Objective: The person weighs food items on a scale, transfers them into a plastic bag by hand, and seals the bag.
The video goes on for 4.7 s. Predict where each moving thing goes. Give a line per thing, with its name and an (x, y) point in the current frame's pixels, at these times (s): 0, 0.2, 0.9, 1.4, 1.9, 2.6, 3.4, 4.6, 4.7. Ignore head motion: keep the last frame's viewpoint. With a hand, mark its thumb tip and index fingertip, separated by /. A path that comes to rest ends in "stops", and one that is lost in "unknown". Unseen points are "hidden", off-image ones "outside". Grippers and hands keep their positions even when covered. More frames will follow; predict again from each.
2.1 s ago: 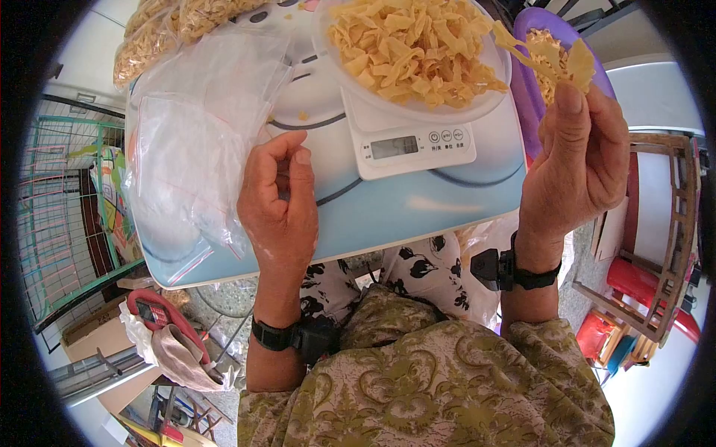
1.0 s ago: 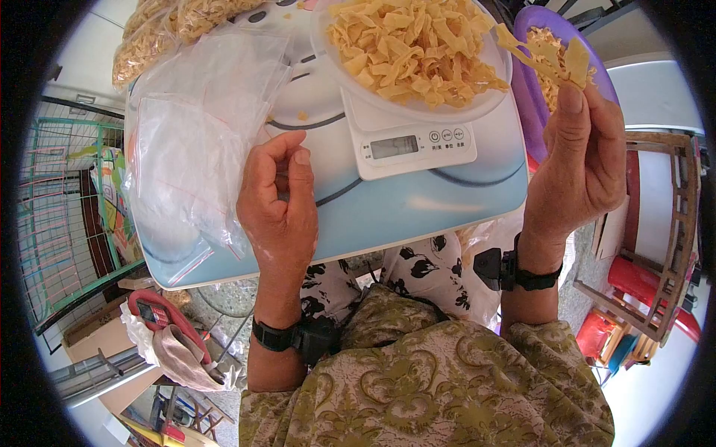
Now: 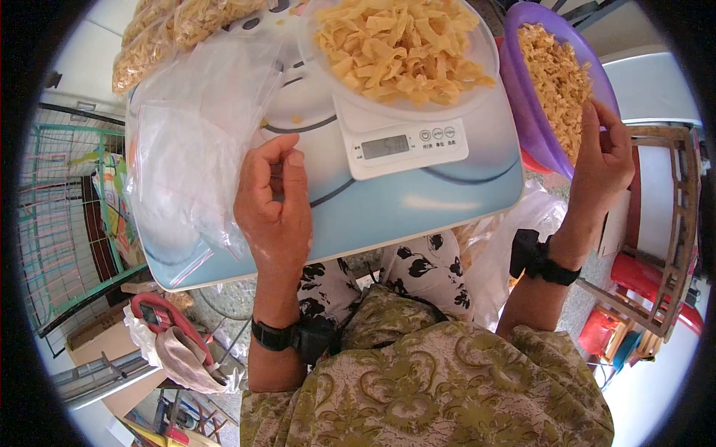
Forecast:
small yellow dried strip: hidden hidden hidden (469, 84) (505, 59) (507, 63) (509, 64) hidden hidden
right hand: (587, 106)/(593, 102) (552, 99)/(558, 92) (453, 103)/(475, 91) (469, 96)/(485, 89) (510, 81)/(520, 66) (514, 83)/(523, 66) (513, 85)/(522, 69) (482, 125)/(479, 108) (480, 126)/(478, 109)

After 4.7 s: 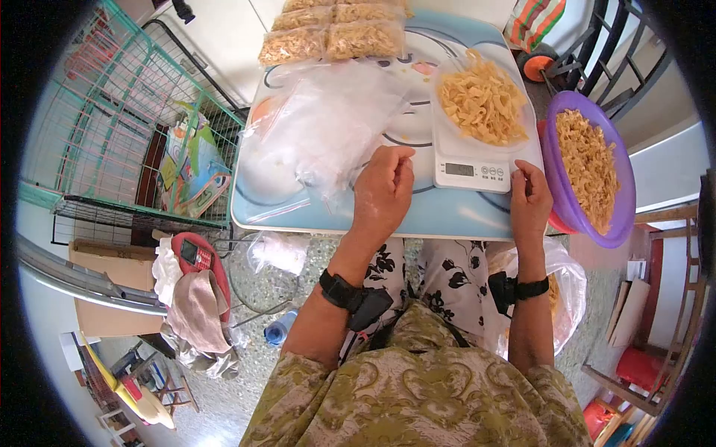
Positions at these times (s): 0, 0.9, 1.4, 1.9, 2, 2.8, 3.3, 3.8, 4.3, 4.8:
clear zip-top plastic bag: (300, 143) (307, 135) (286, 128) (304, 164) (328, 164) (401, 225) (408, 229) (420, 239) (420, 245) (428, 246)
left hand: (407, 160)/(408, 152) (327, 157)/(315, 154) (287, 145)/(277, 144) (293, 175)/(320, 162) (309, 179)/(334, 174) (310, 173)/(309, 171) (450, 226)/(441, 221) (432, 214)/(432, 212) (432, 225)/(432, 228) (441, 233)/(440, 232)
right hand: (520, 172)/(520, 162) (519, 173)/(517, 165) (521, 170)/(520, 163) (536, 181)/(533, 168) (529, 183)/(520, 169) (467, 234)/(472, 239) (439, 239)/(458, 228) (439, 238)/(439, 228) (440, 239)/(443, 242) (454, 232)/(451, 236)

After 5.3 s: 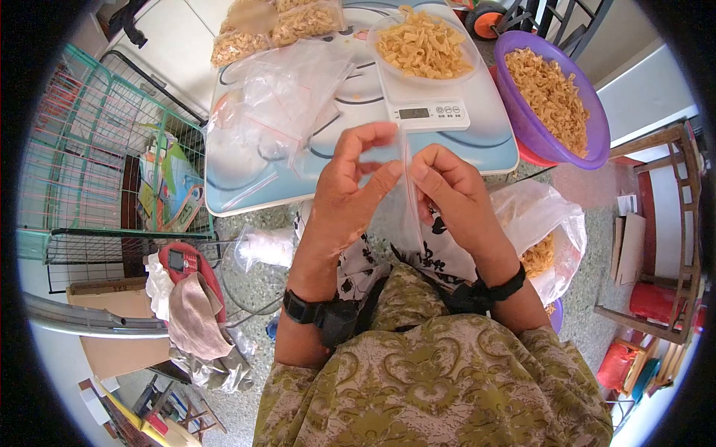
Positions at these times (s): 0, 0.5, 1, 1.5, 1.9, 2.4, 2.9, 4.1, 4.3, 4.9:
clear zip-top plastic bag: (399, 201) (400, 196) (402, 187) (403, 182) (406, 184) (408, 187) (411, 189) (404, 194) (404, 195) (397, 210)
left hand: (397, 152)/(394, 139) (368, 140)/(357, 136) (380, 143)/(375, 136) (385, 154)/(391, 148) (396, 165)/(381, 166) (397, 163)/(396, 167) (407, 172)/(387, 177) (385, 174)/(382, 176) (386, 174)/(383, 176) (410, 175)/(404, 169)
right hand: (422, 160)/(420, 175) (471, 134)/(417, 159) (410, 154)/(408, 156) (417, 155)/(415, 156) (416, 158)/(416, 155) (419, 161)/(421, 159) (418, 166)/(422, 171) (419, 167)/(424, 164) (420, 168)/(423, 165) (404, 188)/(412, 177)

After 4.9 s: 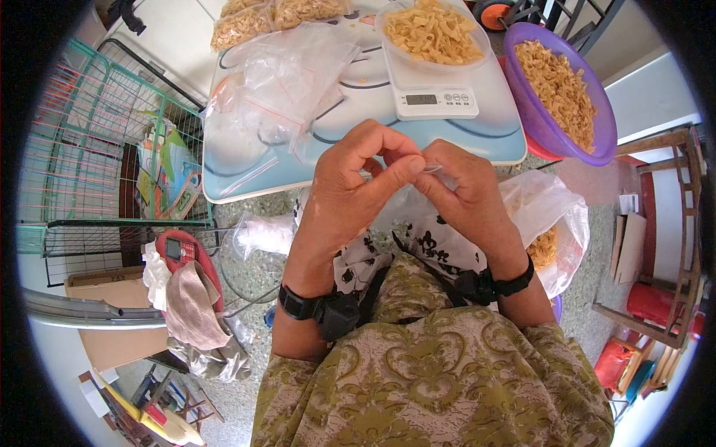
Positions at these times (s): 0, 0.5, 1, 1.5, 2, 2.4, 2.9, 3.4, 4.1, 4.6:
clear zip-top plastic bag: (405, 199) (402, 203) (400, 182) (409, 191) (410, 192) (405, 183) (397, 178) (377, 166) (353, 153) (363, 162)
left hand: (420, 162)/(413, 156) (408, 170)/(405, 165) (384, 142)/(379, 144) (396, 150)/(397, 148) (400, 157)/(401, 160) (383, 140)/(387, 146) (393, 152)/(375, 134) (344, 147)/(337, 135) (318, 124)/(302, 126) (358, 132)/(339, 136)
right hand: (412, 176)/(420, 165) (409, 173)/(430, 139) (440, 149)/(460, 125) (414, 156)/(411, 152) (412, 164)/(415, 163) (421, 154)/(424, 160) (428, 153)/(429, 159) (421, 165)/(425, 164) (394, 192)/(377, 167) (391, 189)/(377, 165)

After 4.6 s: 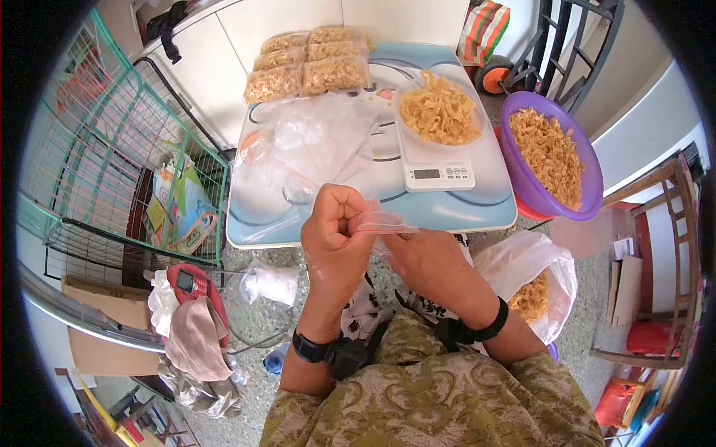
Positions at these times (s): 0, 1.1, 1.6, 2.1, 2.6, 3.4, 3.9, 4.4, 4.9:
clear zip-top plastic bag: (378, 227) (376, 207) (387, 204) (378, 200) (374, 200) (371, 197) (371, 174) (377, 168) (376, 169)
left hand: (378, 203)/(363, 205) (364, 190)/(359, 198) (372, 200)/(370, 197) (372, 200)/(343, 194) (350, 188)/(343, 193) (363, 169)/(355, 174) (359, 149)/(349, 155) (369, 146)/(359, 156) (370, 147)/(362, 156)
right hand: (398, 250)/(388, 229) (398, 236)/(393, 201) (419, 214)/(425, 182) (409, 198)/(418, 189) (407, 198)/(414, 193) (394, 233)/(401, 219) (476, 159)/(479, 144) (457, 118)/(450, 85) (433, 120)/(426, 101)

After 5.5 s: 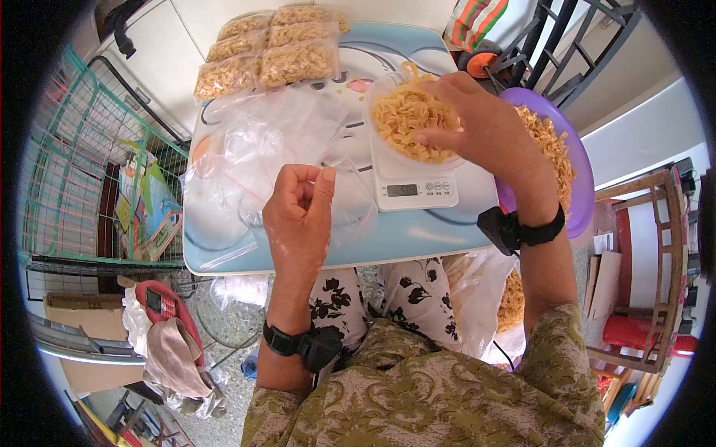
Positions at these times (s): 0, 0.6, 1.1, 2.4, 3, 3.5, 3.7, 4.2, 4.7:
handful of yellow dried strips: (431, 112) (431, 115) (428, 93) (435, 111) (455, 67) (438, 94) (433, 104) (425, 111) (439, 113)
right hand: (426, 131)/(432, 88) (426, 123)/(427, 102) (446, 104)/(449, 89) (448, 130)/(433, 95) (459, 77)/(459, 66) (437, 99)/(443, 85) (431, 108)/(442, 90) (413, 118)/(425, 90) (434, 103)/(434, 92)

